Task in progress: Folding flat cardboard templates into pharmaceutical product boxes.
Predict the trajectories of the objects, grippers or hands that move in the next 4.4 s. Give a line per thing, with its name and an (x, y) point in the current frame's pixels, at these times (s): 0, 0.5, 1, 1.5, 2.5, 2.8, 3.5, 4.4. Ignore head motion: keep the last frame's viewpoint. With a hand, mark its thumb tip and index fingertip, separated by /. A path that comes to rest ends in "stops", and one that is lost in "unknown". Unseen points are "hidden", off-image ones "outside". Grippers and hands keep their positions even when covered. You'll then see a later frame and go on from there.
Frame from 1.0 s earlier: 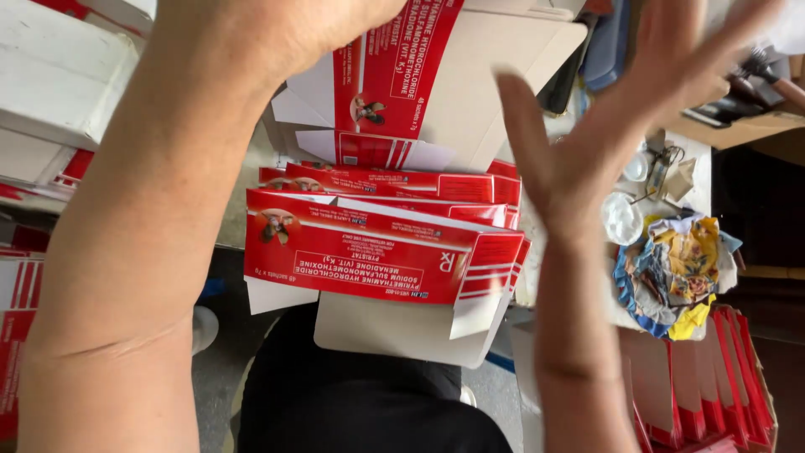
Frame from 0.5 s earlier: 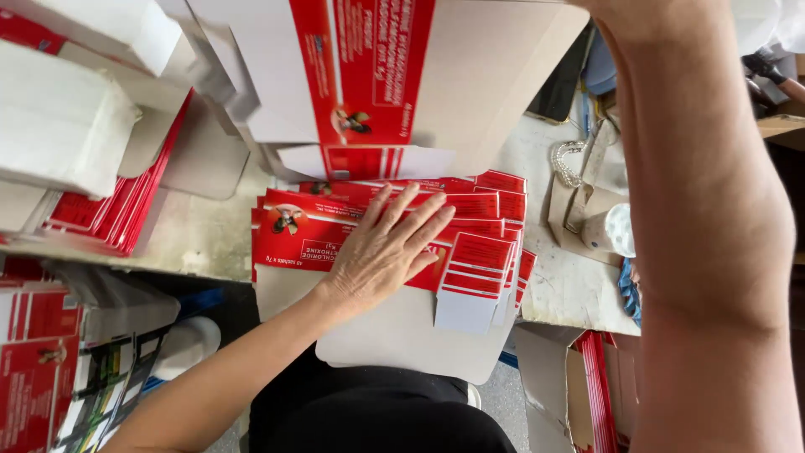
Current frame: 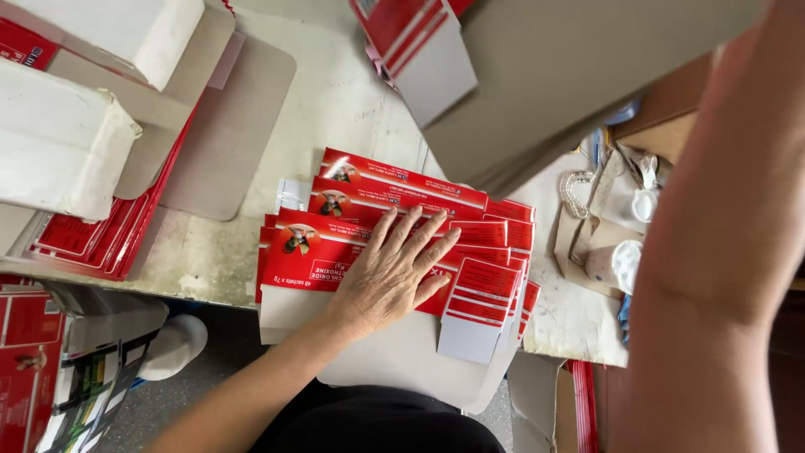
stack of flat red-and-white carton templates: hidden (473, 54) (468, 37) hidden hidden hidden hidden hidden
red-and-white pharmaceutical carton template: hidden hidden hidden (478, 61) (481, 280) (472, 280) (492, 301) (398, 279)
left hand: (448, 283)/(454, 229) (450, 277)/(454, 221) (460, 272)/(466, 218) (459, 274)/(466, 219) (379, 253)/(362, 184) (368, 251)/(360, 203) (384, 277)/(389, 220) (326, 252)/(310, 191)

